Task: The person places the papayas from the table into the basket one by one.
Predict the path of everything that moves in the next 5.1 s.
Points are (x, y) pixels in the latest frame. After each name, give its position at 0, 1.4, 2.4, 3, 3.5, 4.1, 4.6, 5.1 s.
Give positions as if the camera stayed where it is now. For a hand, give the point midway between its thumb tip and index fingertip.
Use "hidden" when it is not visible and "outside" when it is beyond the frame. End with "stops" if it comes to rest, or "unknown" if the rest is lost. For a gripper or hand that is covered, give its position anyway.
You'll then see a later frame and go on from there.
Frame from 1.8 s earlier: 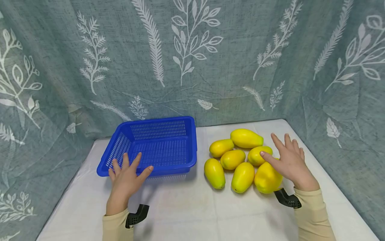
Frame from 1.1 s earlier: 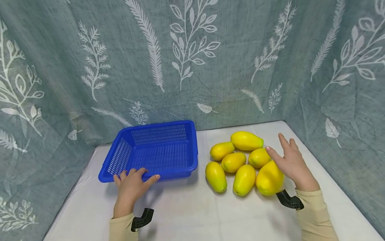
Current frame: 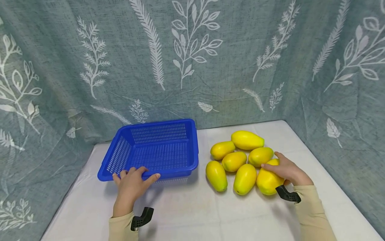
large yellow papaya: (270, 177) (214, 145) (166, 158) (140, 169) stops
right hand: (259, 156) (209, 125) (163, 144) (192, 132) (256, 133) (258, 145) (248, 147) (251, 142)

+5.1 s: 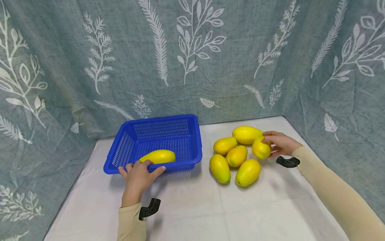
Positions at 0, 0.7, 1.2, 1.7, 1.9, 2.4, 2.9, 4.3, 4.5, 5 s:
yellow papaya: (262, 147) (207, 136) (190, 139) (175, 153) (173, 153) (181, 152) stops
right hand: (252, 137) (199, 126) (183, 129) (169, 145) (169, 145) (197, 127) (261, 139) (238, 161) (235, 161) (231, 162)

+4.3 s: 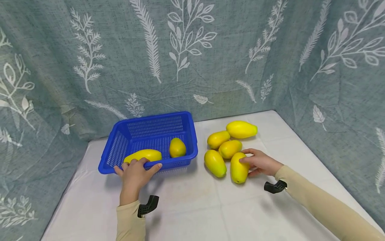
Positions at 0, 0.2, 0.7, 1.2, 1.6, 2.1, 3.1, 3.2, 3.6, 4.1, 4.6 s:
yellow papaya: (239, 168) (237, 167) (236, 168) (238, 160) (223, 138) (174, 141) (164, 148) stops
right hand: (232, 155) (229, 155) (226, 157) (230, 147) (214, 126) (168, 129) (163, 136) (164, 136) (178, 130) (228, 132) (216, 144)

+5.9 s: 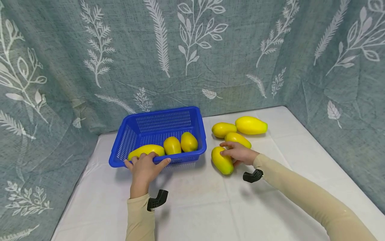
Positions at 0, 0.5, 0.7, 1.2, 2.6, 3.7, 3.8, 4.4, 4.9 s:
yellow papaya: (222, 161) (221, 158) (222, 147) (207, 122) (178, 141) stops
yellow papaya: (238, 141) (238, 141) (238, 141) (238, 141) (238, 141) (238, 141) (238, 141) (229, 149) (228, 138)
right hand: (212, 148) (212, 145) (214, 135) (200, 110) (188, 121) (240, 127) (236, 129) (219, 138) (219, 128)

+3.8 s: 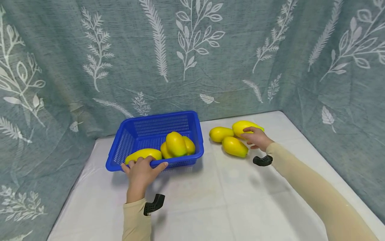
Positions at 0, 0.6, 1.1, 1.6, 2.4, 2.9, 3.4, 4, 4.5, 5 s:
yellow papaya: (235, 147) (226, 152) (225, 142) (201, 131) (189, 139) stops
right hand: (233, 133) (216, 142) (216, 132) (194, 120) (182, 127) (185, 128) (201, 123) (264, 119) (258, 111) (241, 113)

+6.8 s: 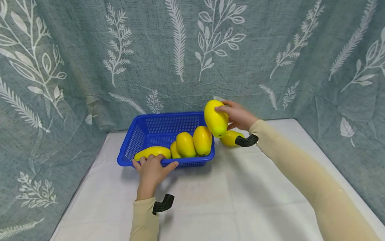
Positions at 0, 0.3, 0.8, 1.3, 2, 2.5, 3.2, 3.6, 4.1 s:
large yellow papaya: (216, 118) (207, 117) (201, 111) (191, 124) (186, 133) stops
right hand: (210, 106) (203, 104) (197, 100) (188, 113) (189, 117) (233, 101) (241, 116) (226, 124) (213, 137)

